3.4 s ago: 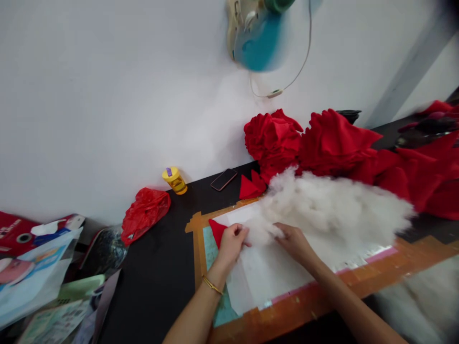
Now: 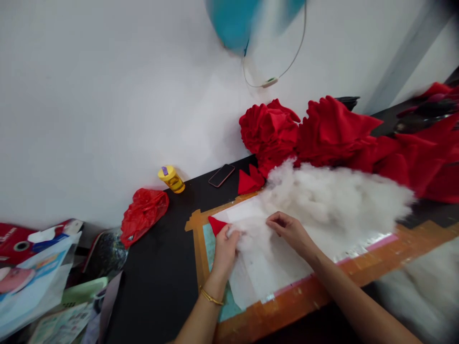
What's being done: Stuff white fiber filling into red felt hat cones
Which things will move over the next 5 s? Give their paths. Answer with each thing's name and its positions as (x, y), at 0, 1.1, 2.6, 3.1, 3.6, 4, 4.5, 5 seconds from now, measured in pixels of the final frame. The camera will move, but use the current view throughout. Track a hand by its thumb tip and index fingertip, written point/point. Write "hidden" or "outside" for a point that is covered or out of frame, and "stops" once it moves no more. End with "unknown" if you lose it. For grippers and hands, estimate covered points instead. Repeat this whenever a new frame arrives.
large tuft of white fiber: (250, 235) (248, 222) (247, 227) (249, 239) (259, 230) (255, 227) (258, 225) (269, 234)
left hand: (242, 230)/(241, 227) (251, 233)/(249, 229) (258, 234)/(254, 228) (251, 233)/(247, 228) (256, 233)/(257, 232) (245, 227)/(246, 230) (249, 230)/(244, 224) (267, 245)/(269, 246)
right hand: (268, 222)/(269, 224) (263, 224)/(263, 229) (255, 241)/(257, 235) (264, 229)/(263, 222) (264, 233)/(263, 235) (266, 228)/(265, 225) (268, 224)/(266, 220) (273, 247)/(275, 251)

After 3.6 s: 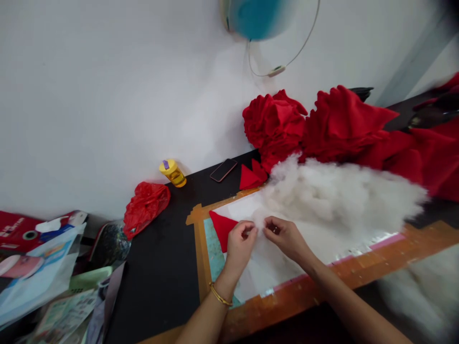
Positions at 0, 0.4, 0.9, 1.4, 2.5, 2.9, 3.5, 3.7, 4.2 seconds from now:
large tuft of white fiber: (259, 226) (255, 223) (258, 220) (270, 231) (257, 229) (257, 225) (261, 226) (259, 226) (256, 224)
left hand: (256, 229)/(257, 228) (245, 223)/(246, 225) (250, 225)/(245, 220) (267, 241)/(268, 242) (254, 236)/(256, 238) (257, 239)/(258, 238) (257, 250)/(260, 237) (259, 240)/(258, 233) (251, 242)/(246, 231)
right hand: (264, 229)/(263, 231) (266, 224)/(265, 221) (268, 220)/(267, 216) (274, 243)/(275, 247) (268, 238)/(268, 239) (266, 238)/(271, 246) (269, 235)/(274, 240) (265, 239)/(269, 244) (270, 227)/(275, 203)

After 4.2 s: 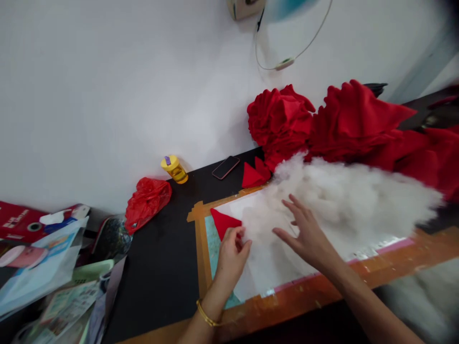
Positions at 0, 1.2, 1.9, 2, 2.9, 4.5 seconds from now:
red felt hat cone: (224, 223) (235, 228) (249, 229) (257, 229) (241, 240) (241, 251)
large tuft of white fiber: (258, 224) (250, 236) (273, 259) (280, 262) (253, 264) hidden
left hand: (253, 242)/(248, 230) (237, 231)/(241, 229) (266, 247)/(273, 242) (271, 257)/(280, 248) (237, 227)/(236, 222) (235, 230)/(232, 228)
right hand: (273, 227)/(279, 202) (250, 238)/(248, 242) (260, 244)/(254, 248) (264, 240)/(253, 241) (248, 267)/(239, 237) (247, 264)/(238, 243)

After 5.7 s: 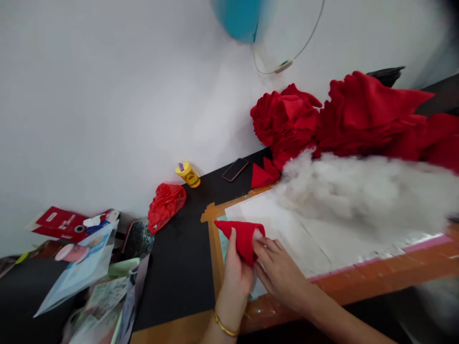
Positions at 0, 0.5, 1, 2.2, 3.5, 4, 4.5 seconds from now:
red felt hat cone: (242, 237) (237, 238) (238, 240) (231, 235) (334, 256) hidden hidden
large tuft of white fiber: (257, 236) (248, 240) hidden (241, 240) hidden hidden hidden
left hand: (235, 228)/(246, 227) (233, 226)/(241, 228) (240, 238)/(242, 228) (215, 226)/(231, 220) (309, 254)/(299, 223) unknown
right hand: (260, 260)/(246, 247) (269, 264)/(250, 251) (267, 267)/(250, 251) (271, 260)/(256, 252) (344, 231)/(351, 244) unknown

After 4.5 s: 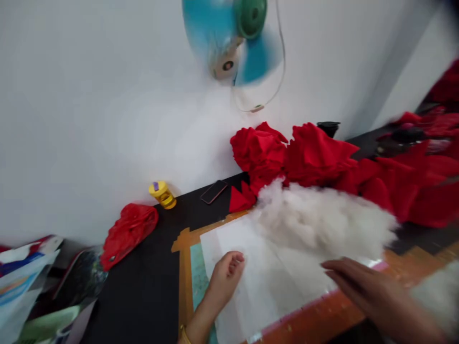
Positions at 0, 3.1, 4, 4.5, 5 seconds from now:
red felt hat cone: (238, 200) (238, 200) (231, 247) (229, 255) (223, 249)
small wad of white fiber: hidden (230, 280) (254, 272) (267, 268) (250, 266)
left hand: (245, 263)/(243, 259) (240, 278)/(242, 269) (238, 266)/(238, 251) (222, 251)/(227, 249) (231, 264)/(236, 261)

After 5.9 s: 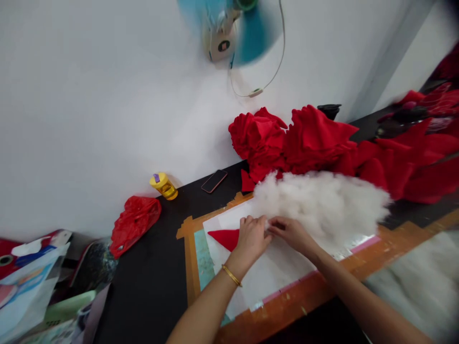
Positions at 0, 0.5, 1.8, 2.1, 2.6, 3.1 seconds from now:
red felt hat cone: (227, 238) (227, 238) (230, 238) (220, 241) (233, 229) (226, 247)
small tuft of white fiber: (267, 226) (239, 222) (251, 236) (241, 242) hidden hidden
left hand: (267, 233)/(267, 225) (237, 223)/(243, 222) (240, 243)/(238, 227) (232, 236)/(237, 234) (240, 249)/(247, 248) (214, 237)/(205, 233)
right hand: (269, 226)/(267, 228) (277, 220)/(266, 215) (257, 230)/(256, 233) (241, 247)/(236, 244) (244, 252)/(239, 253) (238, 251)/(233, 242)

